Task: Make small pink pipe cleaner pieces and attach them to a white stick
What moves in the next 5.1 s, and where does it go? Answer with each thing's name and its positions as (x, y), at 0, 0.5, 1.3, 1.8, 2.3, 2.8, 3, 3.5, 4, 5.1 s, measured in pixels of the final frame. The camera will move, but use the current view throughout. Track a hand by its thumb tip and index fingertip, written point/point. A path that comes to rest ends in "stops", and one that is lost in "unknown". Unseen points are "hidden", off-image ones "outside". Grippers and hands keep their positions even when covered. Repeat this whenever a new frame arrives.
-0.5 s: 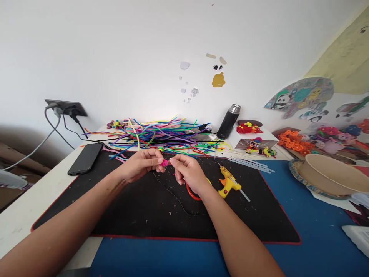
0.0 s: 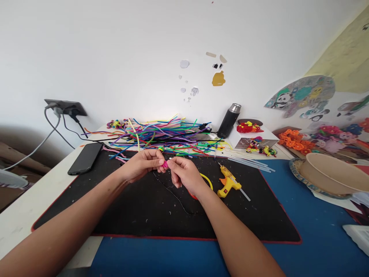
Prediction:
left hand: (165, 161)/(163, 164) (166, 159)/(162, 162) (167, 158)/(164, 160) (168, 158)/(167, 161) (168, 158)/(165, 159) (168, 159)/(164, 159) (169, 161)/(165, 160) (171, 163)/(166, 163) (167, 154)/(167, 158) (169, 168)/(169, 171)
right hand: (167, 160)/(169, 170) (167, 160)/(169, 167) (168, 161)/(168, 161) (171, 157)/(173, 165) (173, 155)/(172, 163) (172, 157)/(171, 161) (170, 160)/(169, 162) (170, 163)/(170, 165) (170, 160)/(172, 164) (175, 157)/(175, 161)

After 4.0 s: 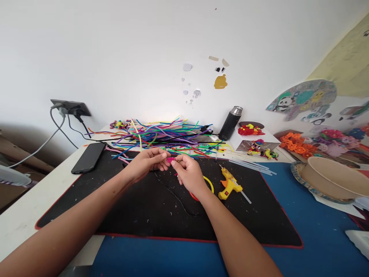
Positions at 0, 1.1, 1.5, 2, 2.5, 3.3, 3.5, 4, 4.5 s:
small pink pipe cleaner piece: (170, 161) (171, 171) stops
purple pipe cleaner: hidden hidden hidden hidden hidden hidden (153, 93) (140, 128) (101, 149)
pale yellow pipe cleaner: (141, 137) (141, 137) (141, 137) (141, 137) (141, 137) (143, 114) (143, 106) (150, 129) (149, 145)
left hand: (169, 155)/(169, 159) (171, 169)/(170, 172) (170, 160)/(170, 162) (147, 139)/(147, 138) (134, 139)/(132, 143) unknown
right hand: (173, 161)/(174, 165) (177, 158)/(177, 162) (176, 159)/(176, 163) (175, 160)/(175, 163) (174, 161)/(174, 166) (167, 170)/(165, 174) (166, 173)/(162, 176) (164, 175)/(162, 178) (163, 177)/(161, 178)

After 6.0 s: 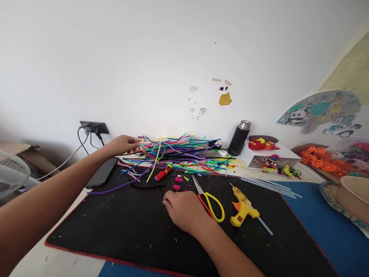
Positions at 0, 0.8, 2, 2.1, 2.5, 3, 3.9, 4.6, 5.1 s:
white pipe cleaner: hidden hidden hidden hidden hidden hidden hidden (157, 142) (184, 115)
left hand: (143, 146)/(136, 151) (174, 154)/(175, 153) unknown
right hand: (167, 201)/(168, 202) (164, 204)/(166, 203) (163, 206)/(166, 205) (163, 207)/(166, 205) (163, 207)/(166, 205) (163, 208)/(166, 206) (162, 209)/(165, 206) (162, 210)/(165, 206) (163, 208)/(166, 205)

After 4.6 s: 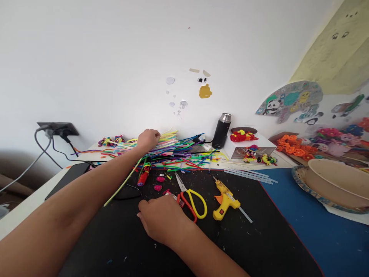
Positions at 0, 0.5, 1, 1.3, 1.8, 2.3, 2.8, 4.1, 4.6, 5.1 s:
white pipe cleaner: (135, 142) (162, 109) (157, 146) (152, 168) (151, 182) (129, 189) (111, 187) (122, 158) (115, 161) (118, 164)
left hand: (159, 137)/(161, 137) (163, 111)/(162, 111) (162, 147)/(161, 150) (155, 171)/(153, 176) (153, 183)/(152, 190) (137, 185)/(143, 188) (161, 178)/(168, 167) (156, 171)/(158, 174) (154, 168)/(154, 172) (158, 174)/(156, 182)
right hand: (139, 216)/(144, 210) (141, 213)/(145, 209) (148, 190)/(147, 191) (159, 169)/(160, 175) (165, 166)/(162, 173) (165, 165)/(165, 176) (170, 163)/(173, 176) (162, 170)/(160, 177) (160, 171)/(161, 176) (164, 168)/(164, 172)

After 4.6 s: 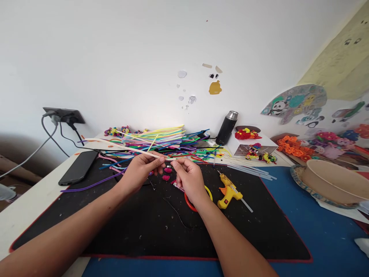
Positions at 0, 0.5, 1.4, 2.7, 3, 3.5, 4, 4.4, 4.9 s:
white pipe cleaner: (131, 149) (134, 153) (170, 163) (127, 131) (107, 122) (108, 123) (121, 141) (115, 142) (122, 145)
scissors with red and yellow handles: (197, 196) (197, 196) (197, 196) (197, 196) (197, 196) (189, 191) (191, 189) (191, 188) (173, 185)
left hand: (168, 158)/(166, 162) (172, 164)/(168, 172) (171, 173)/(174, 177) (128, 134)/(123, 147) (108, 124)/(118, 129) (104, 125)/(116, 135) (123, 143)/(129, 153) (121, 144)/(126, 157) (149, 158)/(144, 165)
right hand: (173, 161)/(173, 166) (177, 159)/(175, 163) (177, 160)/(177, 164) (155, 180)/(158, 185) (133, 212)/(138, 215) (190, 188)/(191, 190) (194, 199)/(196, 192) (197, 197)/(195, 192) (173, 193)/(179, 190)

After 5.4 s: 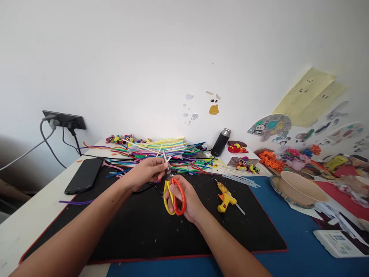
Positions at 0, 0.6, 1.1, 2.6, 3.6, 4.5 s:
white pipe cleaner: (147, 153) (151, 150) (148, 149) (133, 154) (116, 166) (107, 165)
scissors with red and yellow handles: (172, 185) (183, 181) (178, 186) (179, 187) (175, 192) (175, 192)
left hand: (172, 165)/(163, 172) (169, 157)/(166, 165) (168, 155)/(161, 165) (168, 158)/(159, 169) (159, 160)/(157, 163) (158, 163)/(154, 168)
right hand: (170, 184)/(172, 184) (184, 178)/(172, 178) (180, 184)/(166, 181) (172, 186)/(168, 188) (166, 193)/(166, 198) (166, 193)/(164, 196)

